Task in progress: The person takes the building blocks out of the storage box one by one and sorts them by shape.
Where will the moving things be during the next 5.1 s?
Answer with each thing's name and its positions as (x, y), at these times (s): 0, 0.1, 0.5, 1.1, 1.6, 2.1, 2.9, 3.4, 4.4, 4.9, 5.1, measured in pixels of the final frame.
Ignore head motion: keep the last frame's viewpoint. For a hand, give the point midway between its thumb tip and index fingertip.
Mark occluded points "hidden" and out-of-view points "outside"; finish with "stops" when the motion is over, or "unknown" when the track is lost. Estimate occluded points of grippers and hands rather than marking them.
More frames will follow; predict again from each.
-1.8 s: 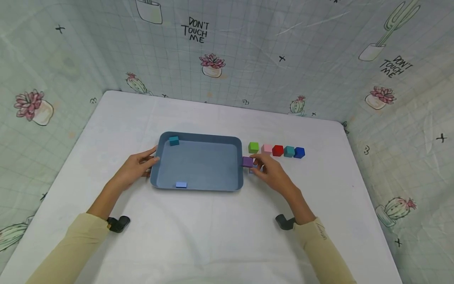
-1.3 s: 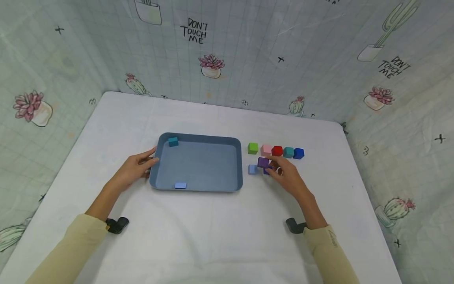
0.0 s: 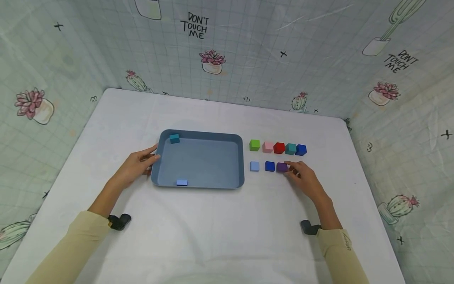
right hand: (284, 168) (284, 169) (284, 169) (284, 168) (274, 159) (259, 158) (230, 161) (222, 161) (211, 162) (205, 165) (202, 167)

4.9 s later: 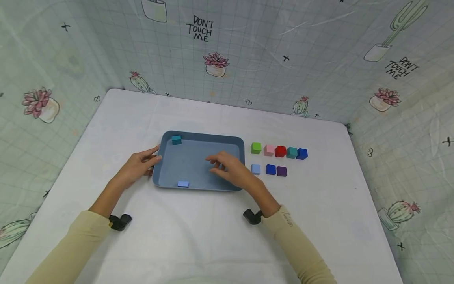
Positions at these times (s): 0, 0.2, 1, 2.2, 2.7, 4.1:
light blue number 5 block: (183, 184) (183, 184) (183, 184) (183, 184) (182, 182) (186, 173)
right hand: (207, 167) (204, 168) (193, 177) (183, 182) (180, 180) (183, 174)

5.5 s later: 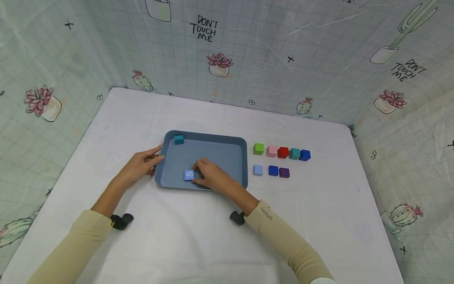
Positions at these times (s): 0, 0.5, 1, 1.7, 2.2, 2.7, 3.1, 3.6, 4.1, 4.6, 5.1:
light blue number 5 block: (189, 175) (190, 175) (194, 172) (206, 168) (216, 163) (225, 158) (231, 158) (241, 157) (247, 158) (252, 161) (262, 163)
right hand: (191, 177) (192, 177) (196, 173) (208, 169) (219, 165) (228, 161) (234, 160) (243, 159) (248, 161) (254, 164) (264, 165)

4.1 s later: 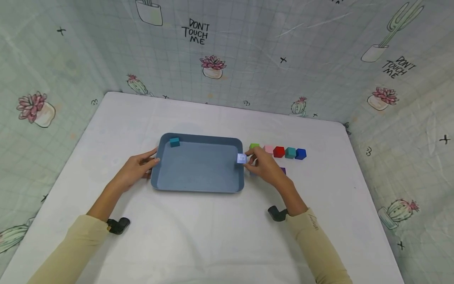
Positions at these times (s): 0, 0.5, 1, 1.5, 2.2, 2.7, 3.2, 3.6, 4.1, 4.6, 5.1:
light blue number 5 block: (242, 159) (247, 162) (257, 163) (268, 165) (291, 166) (292, 172) stops
right hand: (243, 161) (249, 164) (260, 165) (271, 168) (293, 167) (296, 172) (294, 173) (294, 171) (291, 162) (285, 160) (276, 158)

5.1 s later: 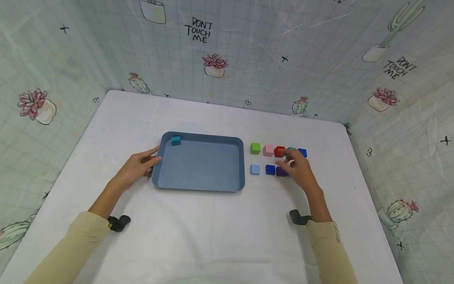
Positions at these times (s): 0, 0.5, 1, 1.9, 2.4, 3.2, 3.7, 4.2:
right hand: (277, 158) (271, 156) (265, 153) (247, 149) (237, 148) (229, 149) (223, 150) (214, 150)

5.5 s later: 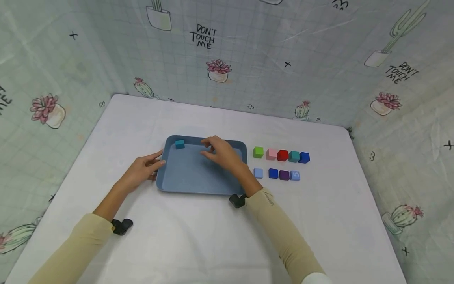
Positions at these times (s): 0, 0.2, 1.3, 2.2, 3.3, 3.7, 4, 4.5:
right hand: (199, 149) (198, 146) (187, 144) (182, 149) (180, 147) (180, 145) (179, 145) (180, 148)

